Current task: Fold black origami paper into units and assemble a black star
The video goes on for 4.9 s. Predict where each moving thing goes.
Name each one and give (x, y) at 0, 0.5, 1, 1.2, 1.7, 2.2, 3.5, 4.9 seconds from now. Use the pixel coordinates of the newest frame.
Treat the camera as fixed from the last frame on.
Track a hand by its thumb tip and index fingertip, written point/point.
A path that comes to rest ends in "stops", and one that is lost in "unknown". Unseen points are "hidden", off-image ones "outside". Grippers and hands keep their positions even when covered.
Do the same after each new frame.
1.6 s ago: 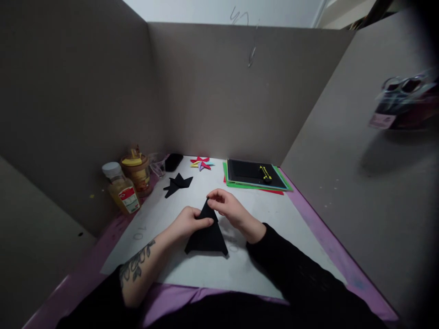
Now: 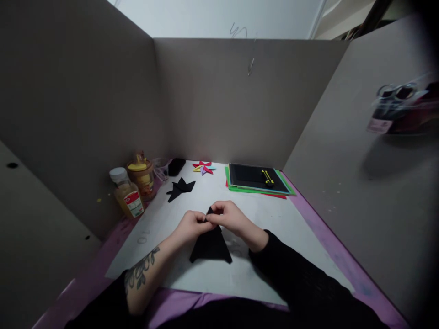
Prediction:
black folded paper triangle: (211, 242) (210, 244) (206, 242) (207, 244) (207, 245) (208, 243) (209, 230) (208, 234)
left hand: (217, 224)/(207, 231) (220, 227)/(203, 231) (218, 225)/(203, 231) (218, 225)/(204, 231) (219, 228)/(204, 233) (218, 223)/(206, 230) (211, 215)/(209, 220) (211, 220)/(211, 226)
right hand: (208, 217)/(211, 218) (211, 213)/(213, 220) (212, 206)/(216, 209) (217, 200)/(218, 204) (213, 209)/(216, 210) (210, 213)/(214, 217) (212, 213)/(217, 215) (212, 211)/(214, 213)

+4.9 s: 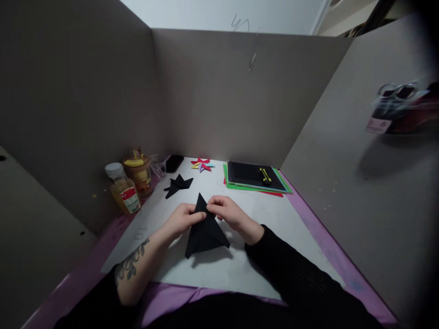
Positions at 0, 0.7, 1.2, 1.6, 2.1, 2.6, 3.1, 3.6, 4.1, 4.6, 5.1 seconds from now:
black folded paper triangle: (205, 231) (194, 217) (194, 181) (214, 186) (244, 230) (243, 231) (238, 244) (231, 212) (229, 199) (227, 195) (226, 194)
left hand: (208, 217)/(208, 223) (188, 192)/(180, 202) (174, 183)/(170, 186) (194, 198)/(190, 199) (199, 226)/(203, 215) (200, 221)/(200, 218) (188, 224)/(198, 220) (197, 215)/(201, 210) (200, 215)/(201, 206) stops
right hand: (209, 208)/(211, 210) (210, 212)/(213, 215) (215, 199)/(216, 197) (214, 198)/(217, 198) (231, 221)/(221, 218) (225, 218)/(219, 214) (222, 226)/(216, 222) (211, 216)/(213, 211) (210, 209)/(209, 211) stops

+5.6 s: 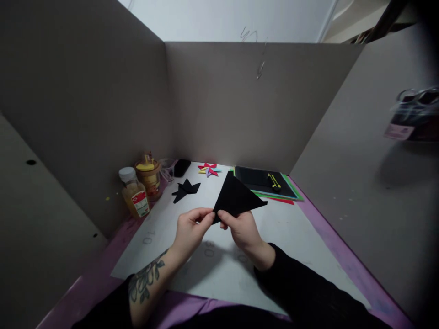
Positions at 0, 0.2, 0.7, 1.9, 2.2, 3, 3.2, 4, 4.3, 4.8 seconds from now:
black folded paper triangle: (236, 197) (234, 198) (230, 207) (223, 200) (232, 195) (230, 199) (229, 199) (223, 201) (231, 195) (225, 243)
left hand: (213, 214)/(214, 214) (213, 215)/(215, 213) (213, 214)/(215, 211) (209, 210)/(208, 220) (217, 219)/(213, 220) (214, 214)/(213, 221) (211, 211)/(209, 225) (210, 209)/(208, 223) (216, 219)/(216, 228) (211, 209)/(216, 223)
right hand: (218, 212)/(221, 217) (218, 212)/(221, 218) (215, 216)/(216, 219) (215, 216)/(217, 225) (220, 206)/(221, 223) (218, 210)/(219, 222) (217, 211)/(219, 225) (214, 215)/(217, 225) (220, 205)/(225, 219) (229, 220)/(223, 215)

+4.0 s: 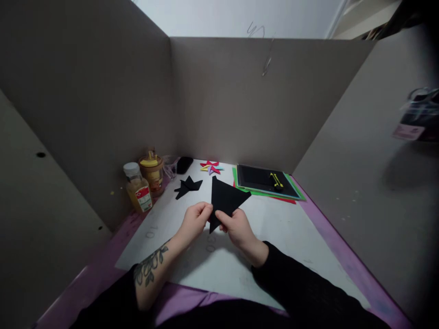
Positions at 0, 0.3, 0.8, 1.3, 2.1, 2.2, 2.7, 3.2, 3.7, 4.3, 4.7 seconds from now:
black folded paper triangle: (225, 198) (233, 192) (226, 239) (224, 240) (226, 247) (226, 247) (221, 240) (219, 242) (221, 253) (221, 247) (222, 247)
left hand: (212, 206)/(209, 219) (218, 215)/(218, 224) (213, 205)/(218, 220) (215, 214)/(210, 222) (214, 216)/(210, 223) (215, 215)/(210, 222) (214, 210)/(212, 209) (214, 208)/(214, 213) (213, 215)/(220, 219) (217, 214)/(222, 216) (215, 215)/(217, 214)
right hand: (216, 211)/(218, 221) (222, 202)/(226, 216) (230, 217)/(225, 212) (228, 220)/(221, 211) (217, 218)/(225, 223) (216, 218)/(225, 223) (217, 217)/(224, 223) (214, 220)/(222, 227) (215, 227)/(223, 232) (215, 222)/(224, 229) (215, 221)/(225, 228)

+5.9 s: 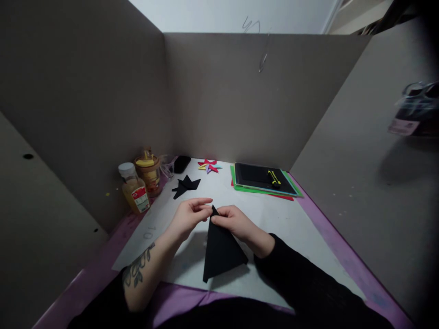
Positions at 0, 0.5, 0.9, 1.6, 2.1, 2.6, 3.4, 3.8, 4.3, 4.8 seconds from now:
black folded paper triangle: (221, 250) (220, 251) (219, 251) (220, 247) (221, 240) (226, 226) (238, 207) (239, 251) (213, 182) (209, 189)
left hand: (215, 211)/(213, 201) (213, 211)/(211, 206) (212, 211)/(210, 206) (213, 211)/(210, 206) (212, 213)/(211, 207) (215, 216)/(214, 212) (215, 219)/(217, 213) (209, 214)/(216, 215) (214, 210)/(211, 216) (211, 206)/(208, 218)
right hand: (211, 220)/(222, 225) (210, 222)/(220, 227) (210, 222)/(221, 227) (211, 218)/(222, 224) (214, 212)/(225, 218) (222, 201)/(231, 210) (240, 184)/(244, 192) (216, 220)/(221, 227) (214, 207)/(217, 210) (214, 210)/(221, 215)

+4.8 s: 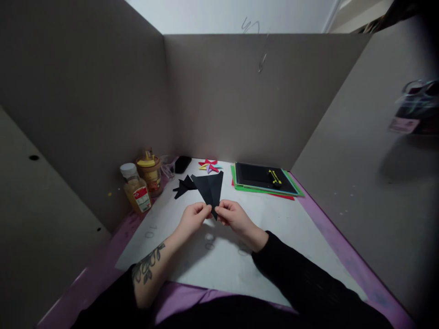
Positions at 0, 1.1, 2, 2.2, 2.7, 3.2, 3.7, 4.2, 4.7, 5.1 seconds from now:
black folded paper triangle: (210, 188) (204, 188) (203, 191) (207, 186) (213, 194) (205, 231) (212, 242) (208, 201) (210, 199) (213, 201)
left hand: (212, 206)/(210, 217) (207, 197)/(204, 212) (172, 182)/(182, 182) (197, 192)/(201, 197) (217, 211)/(215, 208) (213, 222)/(211, 221) (218, 230)/(214, 231) (215, 213)/(213, 212) (215, 207)/(214, 213) (214, 212)/(215, 213)
right hand: (215, 209)/(222, 215) (212, 219)/(221, 224) (214, 221)/(222, 224) (214, 217)/(222, 221) (220, 206)/(224, 210) (224, 218)/(220, 213) (229, 219)/(220, 220) (225, 215)/(222, 211) (220, 213)/(218, 205) (220, 212)/(221, 213)

